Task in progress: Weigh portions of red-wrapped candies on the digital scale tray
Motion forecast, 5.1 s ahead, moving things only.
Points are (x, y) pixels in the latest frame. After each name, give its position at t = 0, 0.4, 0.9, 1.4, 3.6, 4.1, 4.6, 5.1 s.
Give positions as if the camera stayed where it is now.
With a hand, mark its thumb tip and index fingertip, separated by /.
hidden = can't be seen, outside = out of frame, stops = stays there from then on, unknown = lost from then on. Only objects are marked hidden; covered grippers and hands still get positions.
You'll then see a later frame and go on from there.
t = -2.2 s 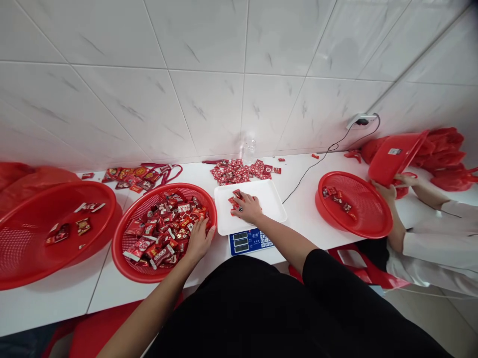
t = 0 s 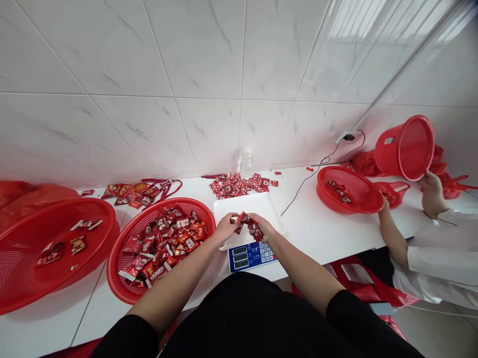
handful of red-wrapped candies: (248, 225) (247, 223) (256, 220) (261, 217) (321, 216) stops
handful of red-wrapped candies: hidden hidden hidden hidden hidden hidden (235, 217) (245, 220)
left hand: (244, 221)/(241, 218) (245, 224)/(248, 216) (252, 223)/(250, 208) (251, 223)/(251, 208) (206, 248)/(199, 235) (190, 243)/(190, 239) (226, 210)/(225, 209) (195, 227)/(187, 218)
right hand: (247, 214)/(248, 217) (248, 211)/(247, 215) (259, 208)/(252, 210) (267, 205)/(260, 206) (338, 212)/(333, 210) (289, 209)/(287, 205) (272, 214)/(270, 211) (259, 219)/(259, 210)

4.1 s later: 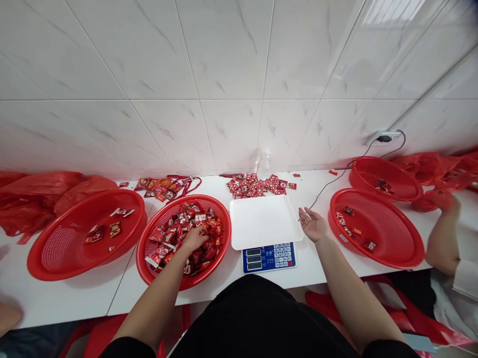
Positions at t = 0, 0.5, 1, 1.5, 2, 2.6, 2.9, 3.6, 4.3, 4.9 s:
handful of red-wrapped candies: hidden (250, 216) (261, 220) (258, 220) (258, 226) (257, 222) (257, 221) (258, 221) (258, 221) (255, 218)
left hand: (207, 236)/(207, 233) (242, 209)/(241, 208) (212, 222)/(205, 212) (215, 238)/(214, 227) (208, 222)/(209, 219) (246, 226)/(249, 218) (240, 234)/(246, 224) (217, 228)/(218, 217) (242, 220)/(242, 209) (221, 224)/(222, 218)
right hand: (307, 213)/(306, 209) (289, 217)/(287, 214) (275, 220)/(275, 211) (260, 223)/(262, 213) (265, 231)/(265, 222) (270, 221)/(269, 210) (269, 207)/(271, 197) (274, 226)/(274, 218) (270, 226)/(269, 218) (263, 222)/(262, 211)

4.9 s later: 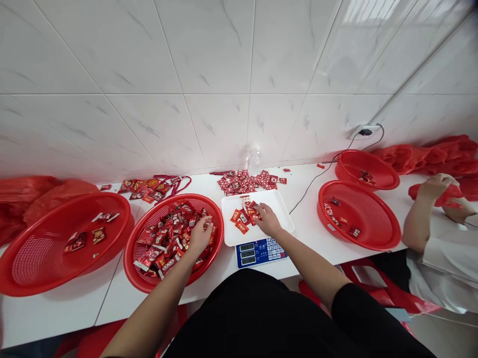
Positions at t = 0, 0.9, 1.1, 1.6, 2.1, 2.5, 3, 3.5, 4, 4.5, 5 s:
handful of red-wrapped candies: (246, 215) (248, 218) (247, 216) (251, 214) (249, 216) (248, 216) (244, 216) (247, 216) (236, 229) (228, 231) (214, 228)
left hand: (213, 223)/(213, 217) (208, 231)/(208, 226) (208, 231)/(209, 226) (210, 231)/(211, 227) (209, 233)/(209, 229) (207, 233)/(207, 229) (209, 230)/(210, 226) (211, 229)/(213, 225) (233, 214)/(243, 219) (223, 217)/(230, 217) (205, 219)/(215, 216)
right hand: (254, 218)/(254, 207) (250, 233)/(247, 211) (253, 227)/(248, 212) (238, 235)/(232, 224) (249, 223)/(248, 210) (254, 210)/(255, 208) (236, 223)/(239, 209) (244, 212)/(245, 210) (230, 230)/(230, 229) (227, 228)/(222, 217) (250, 225)/(248, 219)

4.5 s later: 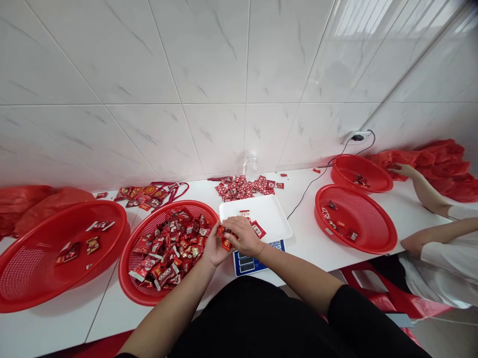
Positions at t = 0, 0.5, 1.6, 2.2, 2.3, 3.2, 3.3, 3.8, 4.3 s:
handful of red-wrapped candies: (226, 238) (212, 235) (218, 239) (239, 224) (243, 225) (276, 220) (280, 219) (290, 219) (290, 214)
left hand: (222, 224)/(229, 224) (203, 226)/(214, 222) (212, 227)/(221, 226) (240, 220)/(237, 215) (243, 221)/(240, 215) (267, 203)/(265, 199) (276, 208)/(275, 202) (286, 216)/(281, 203) (283, 209)/(281, 196)
right hand: (225, 234)/(220, 224) (248, 231)/(246, 225) (242, 225)/(244, 224) (242, 212)/(235, 217) (244, 212)/(238, 217) (268, 208)/(265, 211) (270, 208)/(266, 211) (278, 207)/(269, 211) (292, 205)/(284, 204)

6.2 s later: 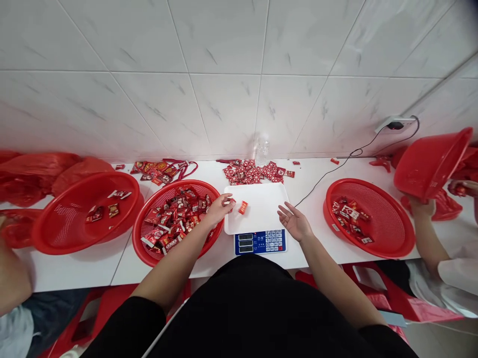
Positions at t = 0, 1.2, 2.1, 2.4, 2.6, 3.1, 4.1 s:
right hand: (289, 207)/(287, 204) (273, 212)/(270, 210) (259, 218)/(257, 212) (260, 214)/(259, 208) (259, 215)/(258, 212) (262, 216)/(260, 212) (255, 224)/(245, 217)

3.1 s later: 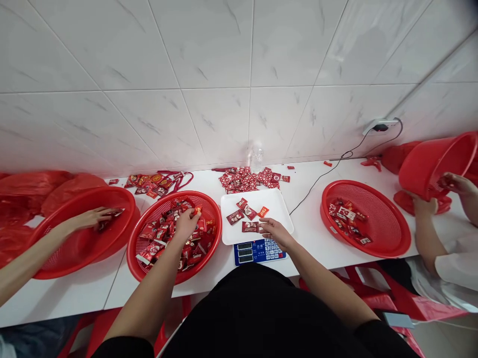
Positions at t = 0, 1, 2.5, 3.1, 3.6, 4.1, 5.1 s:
handful of red-wrapped candies: (247, 216) (246, 216) (248, 216) (250, 216) (242, 218) (235, 215) (240, 214)
left hand: (201, 214)/(200, 215) (233, 222)/(236, 217) (244, 229)/(240, 209) (254, 223)/(251, 206) (246, 213)/(247, 208) (234, 212)/(232, 210) (241, 210)/(241, 208)
right hand: (261, 224)/(259, 221) (255, 233)/(244, 227) (255, 229)/(256, 207) (250, 225)/(248, 207) (245, 220)/(242, 199) (245, 209)/(243, 196) (246, 202)/(242, 205)

